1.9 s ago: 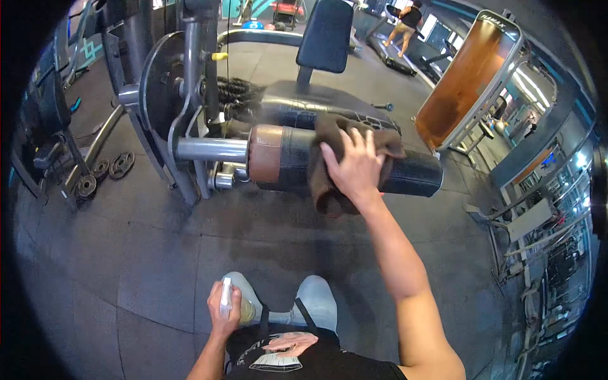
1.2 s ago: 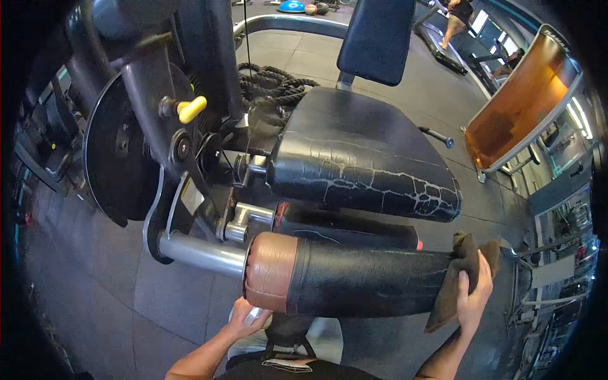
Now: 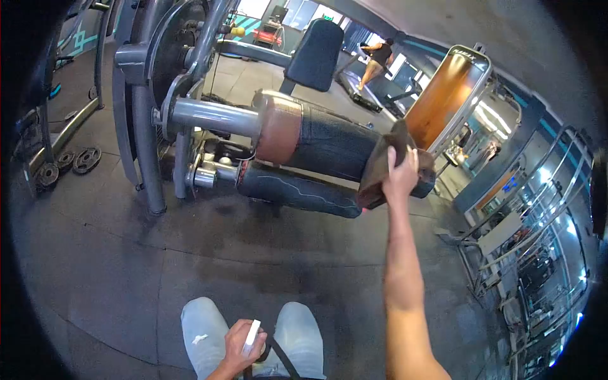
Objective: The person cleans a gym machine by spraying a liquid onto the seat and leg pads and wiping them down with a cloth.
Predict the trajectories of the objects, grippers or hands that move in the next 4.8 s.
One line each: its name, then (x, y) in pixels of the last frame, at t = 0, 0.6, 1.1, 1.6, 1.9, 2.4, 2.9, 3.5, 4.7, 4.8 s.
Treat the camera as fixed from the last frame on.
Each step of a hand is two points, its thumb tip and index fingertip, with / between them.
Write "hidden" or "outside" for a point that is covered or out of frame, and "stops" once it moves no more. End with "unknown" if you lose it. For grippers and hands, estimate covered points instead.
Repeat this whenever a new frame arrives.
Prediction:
brown cleaning cloth: (388, 163) (343, 148) (377, 151) (380, 152) (403, 168) (393, 203) (436, 181) (410, 193) (415, 177) (415, 178)
spray bottle with white trigger and yellow liquid: (254, 340) (259, 313) (249, 322) (240, 318) (248, 320) (244, 326) (251, 322) (240, 330) (362, 226) (356, 234)
left hand: (263, 334)/(259, 331) (270, 305)/(264, 305) (258, 311)/(248, 306) (244, 308)/(224, 291) (251, 308)/(239, 299) (245, 318)/(226, 302) (254, 312)/(240, 302) (240, 316)/(230, 304) (370, 225)/(368, 222) (365, 233)/(363, 229)
right hand: (383, 148)/(398, 144) (331, 147)/(348, 122) (380, 131)/(380, 133) (353, 168)/(378, 146) (413, 147)/(414, 154) (374, 185)/(393, 185) (447, 173)/(440, 163) (416, 195)/(417, 193) (429, 166)/(429, 165) (428, 166)/(430, 165)

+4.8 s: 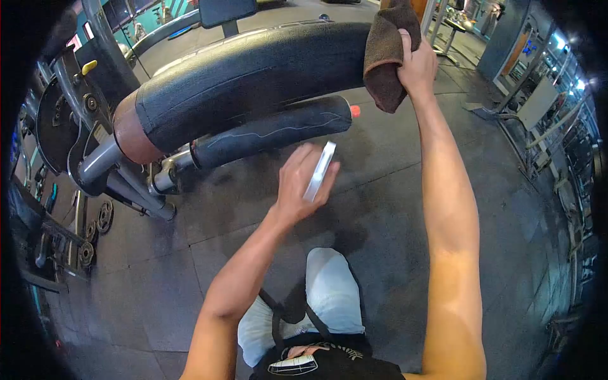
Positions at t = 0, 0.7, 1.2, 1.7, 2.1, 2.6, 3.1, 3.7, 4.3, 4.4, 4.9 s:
brown cleaning cloth: (389, 55) (180, 117) (145, 132) (182, 129) (177, 114) (350, 68) (286, 79) (277, 113) (241, 130) (199, 146) (206, 136)
spray bottle with white trigger and yellow liquid: (318, 174) (256, 256) (257, 257) (256, 256) (261, 258) (264, 257) (267, 266) (258, 284) (260, 310) (257, 315) (254, 326)
left hand: (332, 166)/(327, 162) (260, 249)/(253, 247) (263, 251)/(256, 249) (262, 250)/(255, 249) (267, 252)/(260, 250) (269, 252)/(263, 250) (271, 259)/(265, 258) (264, 275)/(259, 270) (255, 307)/(250, 304) (253, 312)/(248, 308) (247, 322)/(243, 319)
right hand: (398, 32)/(404, 29) (173, 134)/(173, 78) (171, 150)/(148, 158) (194, 141)/(145, 86) (200, 114)/(169, 115) (321, 77)/(341, 59) (283, 88)/(283, 61) (240, 103)/(260, 78) (250, 110)/(248, 107) (205, 118)/(199, 115) (196, 116)/(198, 107)

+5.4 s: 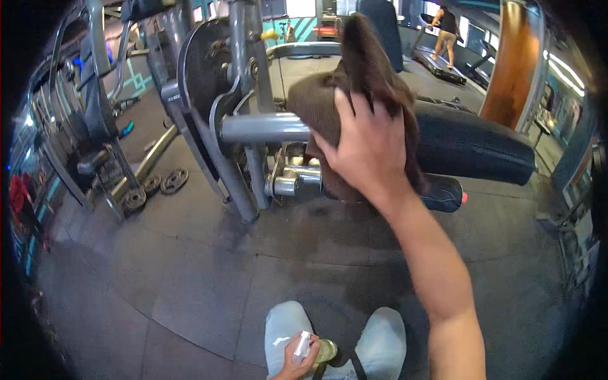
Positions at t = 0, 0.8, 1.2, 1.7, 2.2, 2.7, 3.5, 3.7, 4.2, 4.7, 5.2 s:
brown cleaning cloth: (356, 104) (249, 121) (226, 129) (236, 124) (294, 126) (295, 114) (251, 163) (243, 166) (465, 190) (267, 121) (275, 164)
spray bottle with white trigger and yellow liquid: (313, 349) (299, 338) (305, 340) (305, 338) (309, 340) (312, 340) (317, 337) (316, 337) (318, 338) (316, 340) (325, 343)
left hand: (317, 346)/(313, 337) (302, 332)/(299, 330) (309, 335)/(307, 333) (311, 333)/(308, 331) (319, 337)/(316, 332) (321, 337)/(318, 333) (324, 334)/(321, 330) (324, 333)/(322, 329) (326, 335)/(323, 330) stops
right hand: (317, 134)/(342, 95) (245, 160)/(238, 134) (201, 129)/(226, 99) (216, 108)/(244, 98) (261, 100)/(298, 98) (311, 149)/(306, 121) (274, 135)/(260, 134) (272, 137)/(257, 131) (416, 179)/(433, 150) (235, 74)/(251, 78) (282, 201)/(289, 200)

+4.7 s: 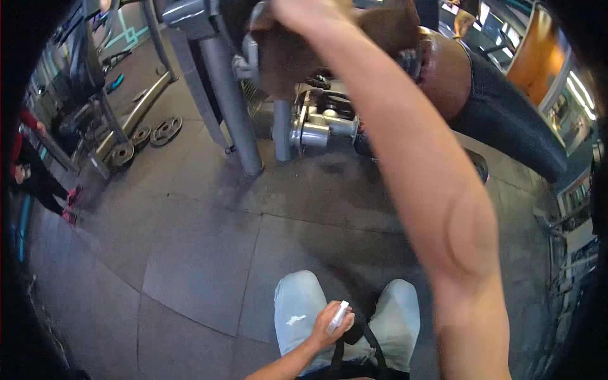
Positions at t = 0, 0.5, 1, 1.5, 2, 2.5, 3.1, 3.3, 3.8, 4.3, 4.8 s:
brown cleaning cloth: (313, 47) (341, 98) (429, 232) (416, 226) (279, 92) (315, 155) (296, 117) (307, 123) (383, 173) (291, 131) (367, 167)
spray bottle with white trigger and yellow liquid: (338, 318) (346, 320) (348, 286) (294, 191) (344, 260) (350, 260) (349, 256) (350, 254) (346, 258) (347, 256) (351, 257)
left hand: (352, 316)/(349, 310) (352, 314)/(347, 310) (350, 277)/(346, 270) (300, 170)/(295, 175) (348, 251)/(343, 243) (358, 253)/(353, 245) stops
right hand: outside (349, 150)/(352, 150) (465, 231)/(447, 220) (435, 223)/(436, 210) (273, 78)/(294, 58) (320, 191)/(321, 179) (284, 103)/(297, 94) (282, 142)/(296, 112) (372, 181)/(377, 173) (267, 151)/(267, 143) (339, 178)/(342, 163)

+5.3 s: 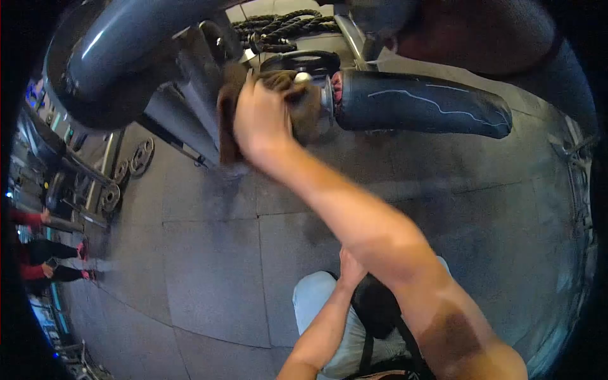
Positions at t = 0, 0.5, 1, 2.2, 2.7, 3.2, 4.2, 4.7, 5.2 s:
brown cleaning cloth: (271, 106) (246, 184) (293, 115) (402, 213) (545, 118) (486, 122) (571, 118) (521, 211) (518, 241)
spray bottle with white trigger and yellow liquid: (362, 246) (363, 242) (365, 248) (358, 271) (383, 306) (369, 318) (388, 311) (411, 199) (383, 172)
left hand: (374, 251)/(368, 240) (372, 239)/(365, 237) (374, 241)/(365, 236) (362, 257)/(355, 257) (381, 295)/(375, 293) (367, 309)/(359, 304) (391, 297)/(384, 296) (422, 172)/(410, 178) (395, 137)/(382, 149)
right hand: (243, 108)/(253, 83) (287, 156)/(270, 156) (266, 96)/(275, 86) (437, 190)/(414, 183) (586, 144)/(577, 109) (525, 77)/(478, 32) unknown

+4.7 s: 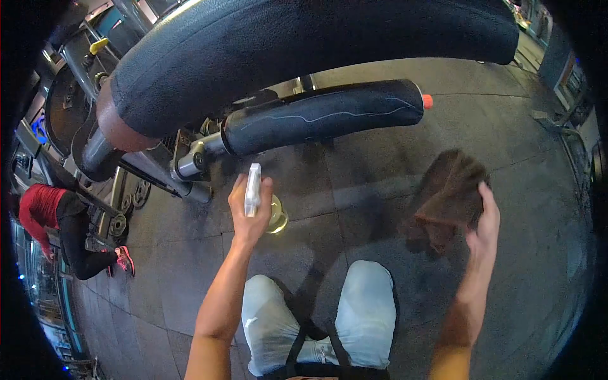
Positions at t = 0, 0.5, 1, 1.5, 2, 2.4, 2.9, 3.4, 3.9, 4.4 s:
brown cleaning cloth: (447, 199) (461, 236) (474, 236) (456, 166) (334, 133) (342, 130) (352, 125) (288, 136) (272, 117) (262, 122)
spray bottle with white trigger and yellow liquid: (264, 203) (262, 186) (352, 164) (315, 217) (289, 240) (294, 242) stops
left hand: (268, 180)/(264, 187) (266, 157)/(262, 168) (370, 137)/(361, 138) (326, 209)/(320, 206) (294, 232)/(289, 233) (301, 235)/(295, 234) stops
right hand: (483, 180)/(469, 174) (504, 231)/(493, 225) (519, 243)/(510, 232) (476, 170)/(470, 157) (318, 103)/(329, 88) (245, 125)/(252, 108) (333, 89)/(343, 69) (260, 122)/(272, 101) (254, 118)/(270, 109) (247, 124)/(250, 105)

